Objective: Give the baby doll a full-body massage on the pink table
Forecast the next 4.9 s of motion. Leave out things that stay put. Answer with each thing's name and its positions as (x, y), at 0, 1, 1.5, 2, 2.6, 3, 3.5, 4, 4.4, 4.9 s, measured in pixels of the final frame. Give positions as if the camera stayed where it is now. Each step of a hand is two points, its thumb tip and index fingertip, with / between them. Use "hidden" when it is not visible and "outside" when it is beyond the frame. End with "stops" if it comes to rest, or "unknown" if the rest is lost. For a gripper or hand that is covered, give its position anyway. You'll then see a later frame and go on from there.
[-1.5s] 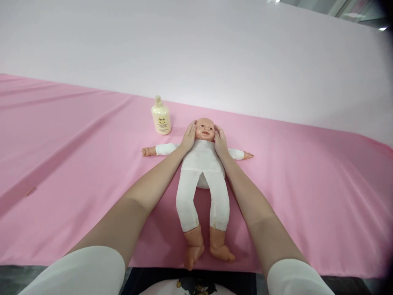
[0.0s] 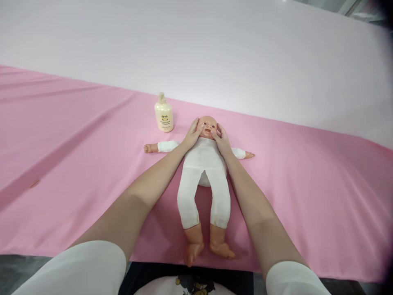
left hand: (202, 125)/(199, 117) (206, 130)/(200, 117) (201, 135)/(198, 117) unknown

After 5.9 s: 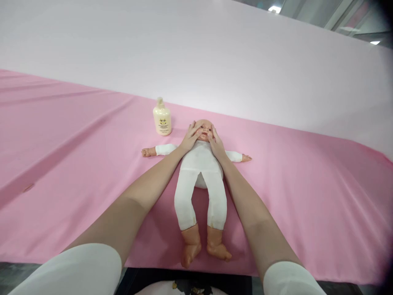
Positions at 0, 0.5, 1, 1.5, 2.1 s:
left hand: (201, 130)/(203, 124) (199, 130)/(197, 121) (199, 129)/(199, 121) (187, 112)/(192, 111) (154, 102)/(155, 96)
right hand: (208, 132)/(212, 125) (207, 132)/(213, 127) (207, 133)/(212, 125) (201, 137)/(204, 125) (185, 155)/(180, 146)

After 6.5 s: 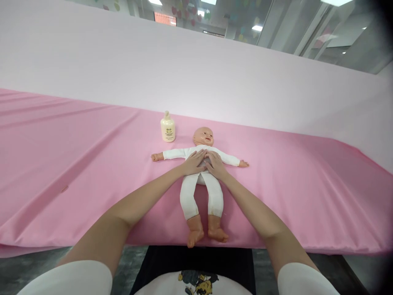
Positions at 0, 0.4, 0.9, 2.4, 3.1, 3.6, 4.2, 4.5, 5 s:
left hand: (207, 168)/(208, 152) (201, 160)/(204, 150) (198, 154)/(199, 146) (196, 155)/(202, 151) (197, 154)/(202, 152) (202, 172)/(210, 172) (193, 152)/(196, 147) (191, 152)/(191, 148) (193, 152)/(192, 152)
right hand: (205, 161)/(203, 158) (205, 162)/(205, 150) (207, 164)/(202, 164) (210, 161)/(206, 162) (212, 158)/(211, 166) (209, 161)/(205, 149) (215, 155)/(214, 149) (220, 154)/(220, 152) (218, 156)/(219, 160)

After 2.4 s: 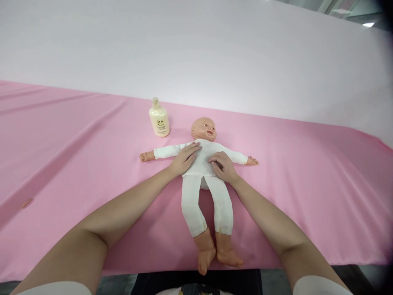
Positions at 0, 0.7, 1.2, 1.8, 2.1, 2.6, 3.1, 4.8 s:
left hand: (196, 154)/(202, 148) (196, 152)/(203, 150) (203, 176)/(213, 175) (191, 150)/(195, 143) (189, 149)/(189, 143) (192, 149)/(190, 149) (191, 151)/(190, 148) (177, 139)/(163, 124)
right hand: (213, 162)/(208, 163) (215, 159)/(214, 168) (211, 161)/(207, 146) (218, 152)/(217, 145) (223, 150)/(223, 147) (222, 153)/(223, 157) (222, 153)/(223, 155) (234, 147)/(252, 139)

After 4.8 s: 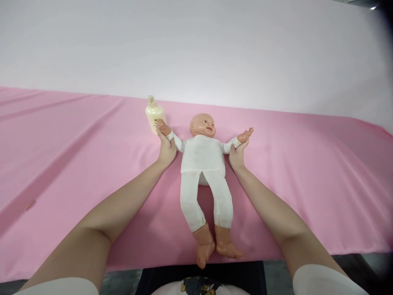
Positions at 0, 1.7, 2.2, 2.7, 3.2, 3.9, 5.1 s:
left hand: (174, 137)/(159, 122) (181, 140)/(169, 130) (185, 146)/(190, 135) (184, 142)/(171, 132) (182, 143)/(181, 130) (182, 142)/(172, 133) (183, 142)/(174, 128)

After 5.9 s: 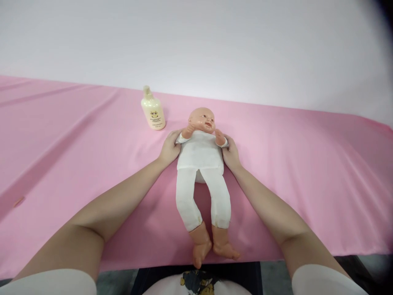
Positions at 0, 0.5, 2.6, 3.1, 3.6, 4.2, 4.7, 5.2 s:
left hand: (179, 143)/(186, 130) (177, 137)/(166, 125) (171, 130)/(162, 121) (180, 142)/(189, 131) (181, 136)/(165, 123) (180, 143)/(185, 127) (183, 140)/(180, 125) (178, 135)/(165, 119)
right hand: (223, 146)/(221, 136) (227, 143)/(236, 135) unknown

